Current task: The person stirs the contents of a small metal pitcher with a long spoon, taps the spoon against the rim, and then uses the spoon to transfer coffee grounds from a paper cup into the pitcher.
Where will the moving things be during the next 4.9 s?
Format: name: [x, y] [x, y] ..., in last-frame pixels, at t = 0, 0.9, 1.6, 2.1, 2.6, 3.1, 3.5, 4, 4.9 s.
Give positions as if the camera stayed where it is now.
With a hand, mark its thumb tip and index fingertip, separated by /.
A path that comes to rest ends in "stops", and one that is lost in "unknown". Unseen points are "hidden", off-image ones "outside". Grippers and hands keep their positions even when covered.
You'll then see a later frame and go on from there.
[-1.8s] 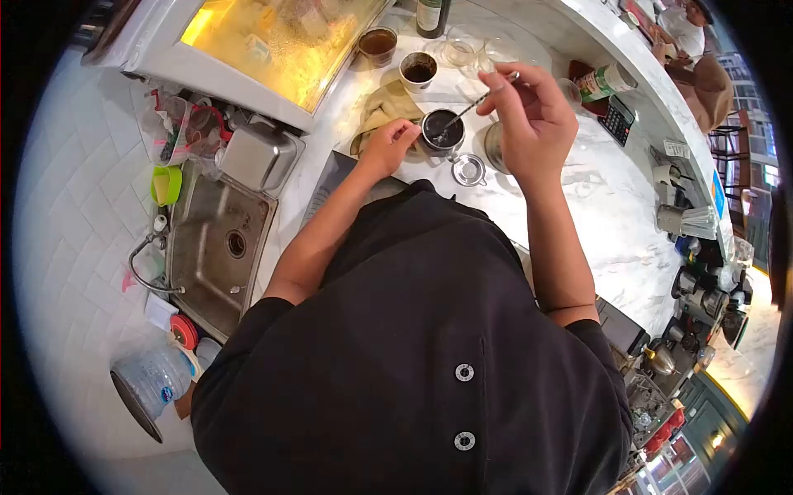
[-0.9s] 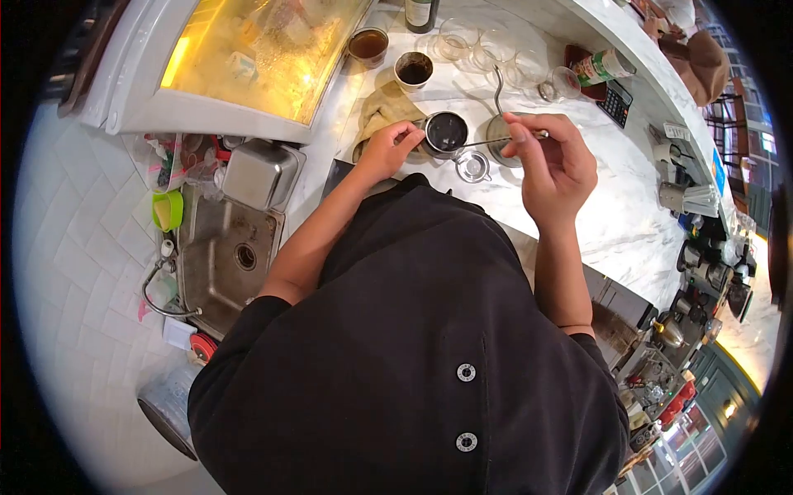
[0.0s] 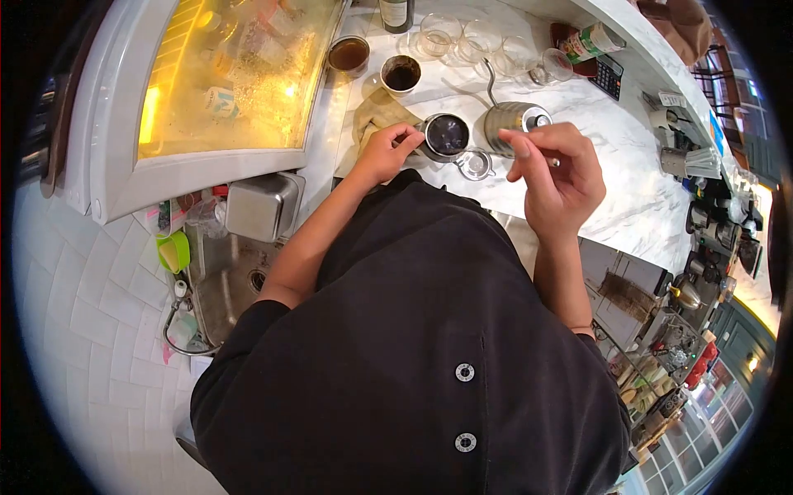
long metal bar spoon: [498, 155] [507, 129] [495, 125] [499, 149] [494, 116] [494, 148] [509, 126] [485, 157] [488, 157]
right hand: [515, 141]/[526, 139] [523, 131]/[522, 123] [517, 118]/[511, 107] [508, 139]/[508, 133] [515, 108]/[513, 98] [505, 134]/[505, 126] [532, 122]/[535, 119] [493, 141]/[500, 139] [501, 142]/[506, 142]

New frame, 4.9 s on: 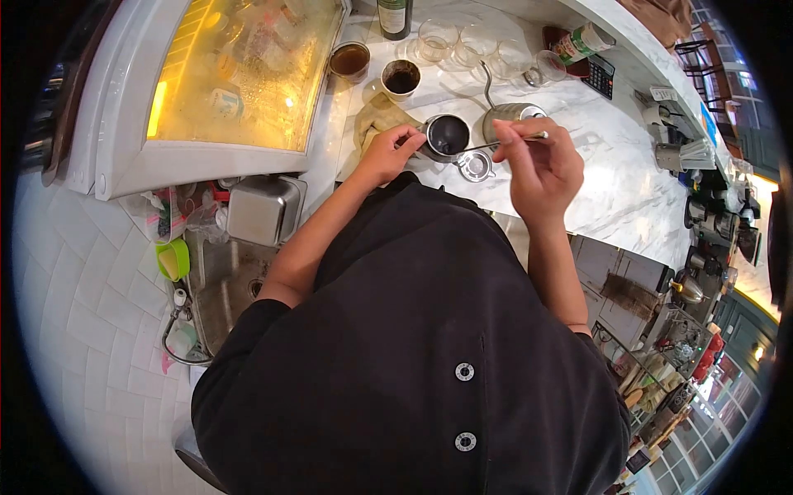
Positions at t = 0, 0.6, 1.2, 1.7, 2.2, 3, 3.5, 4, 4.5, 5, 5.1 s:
long metal bar spoon: [492, 145] [511, 122] [489, 118] [502, 143] [494, 118] [488, 120] [497, 146] [502, 121] [484, 132] [507, 139] [499, 147]
right hand: [504, 130]/[508, 129] [536, 115]/[544, 111] [497, 107]/[501, 96] [514, 139]/[523, 131] [522, 110]/[522, 102] [507, 112]/[506, 106] [510, 134]/[514, 129] [526, 116]/[526, 107] [497, 124]/[495, 120] [530, 128]/[529, 118] [516, 131]/[519, 126]

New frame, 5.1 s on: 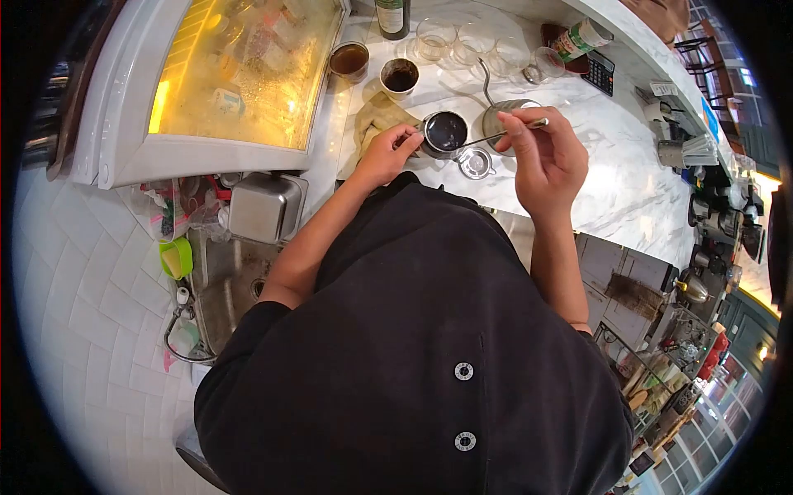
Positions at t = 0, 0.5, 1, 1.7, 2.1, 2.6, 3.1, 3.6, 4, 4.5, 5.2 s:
long metal bar spoon: [493, 137] [503, 121] [493, 113] [478, 139] [499, 114] [480, 116] [483, 139] [499, 116] [498, 133] [504, 126] [502, 121]
right hand: [509, 121]/[512, 116] [523, 112]/[533, 114] [518, 103]/[526, 100] [478, 123]/[485, 128] [528, 104]/[535, 104] [497, 105]/[504, 102] [489, 122]/[495, 113] [537, 108]/[542, 92] [522, 119]/[525, 98] [501, 125]/[500, 115] [512, 120]/[515, 111]

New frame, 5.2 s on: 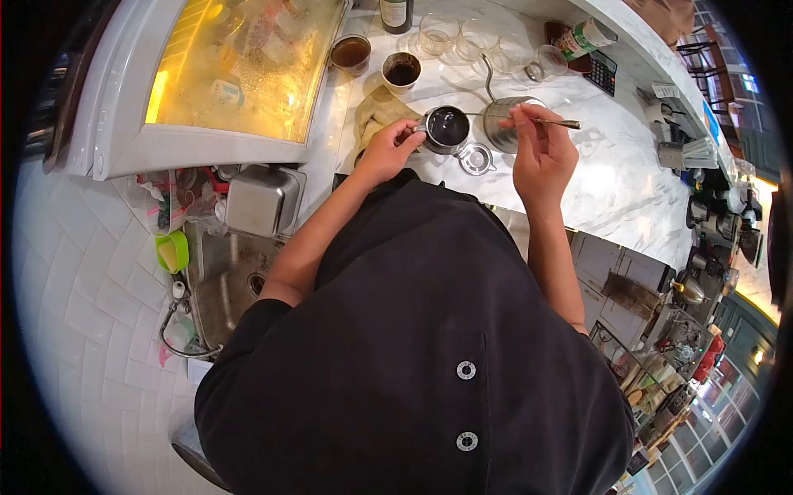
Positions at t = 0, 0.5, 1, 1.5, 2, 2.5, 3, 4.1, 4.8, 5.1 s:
long metal bar spoon: [506, 118] [485, 121] [502, 126] [507, 115] [482, 112] [494, 133] [500, 111] [495, 128] [498, 112] [507, 138]
left hand: [420, 137]/[420, 132] [422, 136]/[420, 131] [424, 137]/[421, 131] [422, 137]/[421, 131] [422, 137]/[420, 131] [422, 137]/[420, 131] [421, 139]/[421, 132] [423, 140]/[420, 129] [421, 139]/[421, 130] [434, 151]/[422, 132]
right hand: [516, 117]/[520, 107] [479, 117]/[481, 107] [505, 119]/[506, 110] [518, 108]/[520, 97] [492, 106]/[490, 94] [500, 118]/[503, 110] [523, 105]/[524, 96] [506, 125]/[506, 114] [518, 111]/[519, 99] [516, 137]/[519, 123]

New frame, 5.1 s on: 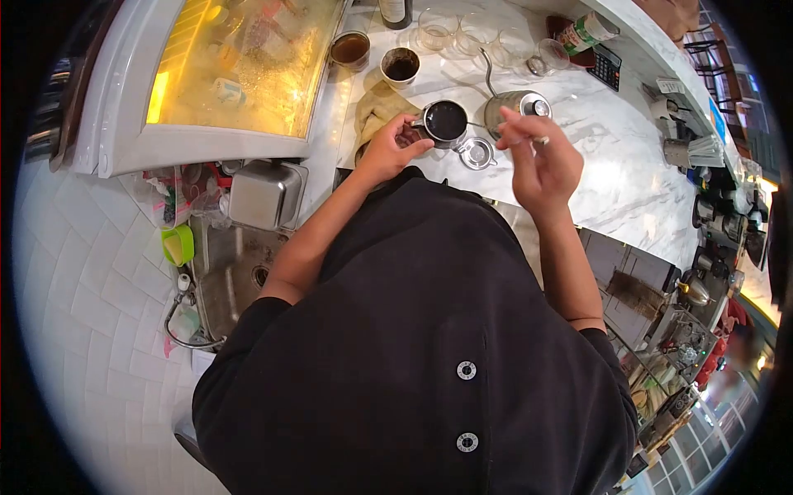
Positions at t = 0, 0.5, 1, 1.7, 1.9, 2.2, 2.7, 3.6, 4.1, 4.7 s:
long metal bar spoon: [498, 131] [489, 100] [499, 137] [516, 125] [504, 135] [492, 114] [520, 120] [516, 130] [512, 104] [501, 111]
right hand: [508, 130]/[510, 116] [500, 99]/[496, 88] [490, 137]/[495, 118] [523, 120]/[527, 108] [495, 138]/[502, 122] [494, 105]/[492, 98] [527, 116]/[528, 102] [517, 125]/[520, 111] [528, 101]/[527, 88] [513, 110]/[514, 99]

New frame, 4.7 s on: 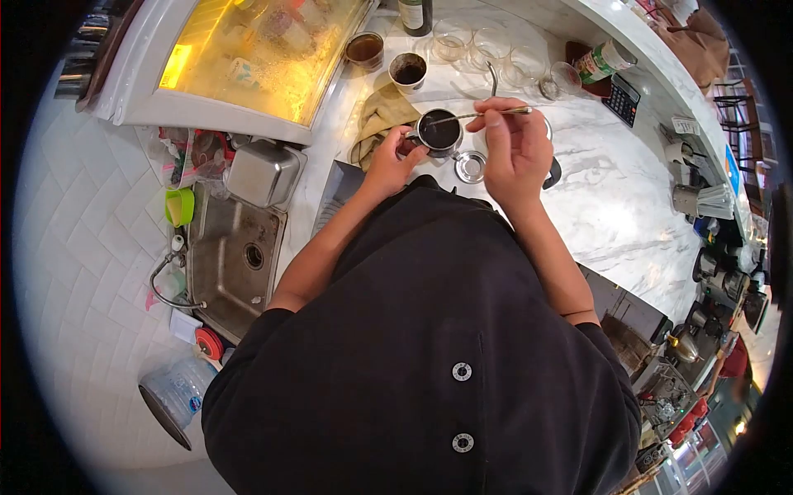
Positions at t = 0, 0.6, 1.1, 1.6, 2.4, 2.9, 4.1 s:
long metal bar spoon: [476, 115] [469, 135] [488, 142] [481, 122] [482, 115] [475, 119] [485, 136]
right hand: [488, 116]/[490, 105] [469, 135]/[473, 125] [484, 138]/[490, 126] [486, 123]/[492, 114] [488, 114]/[494, 104] [482, 112]/[485, 101] [488, 124]/[490, 109]

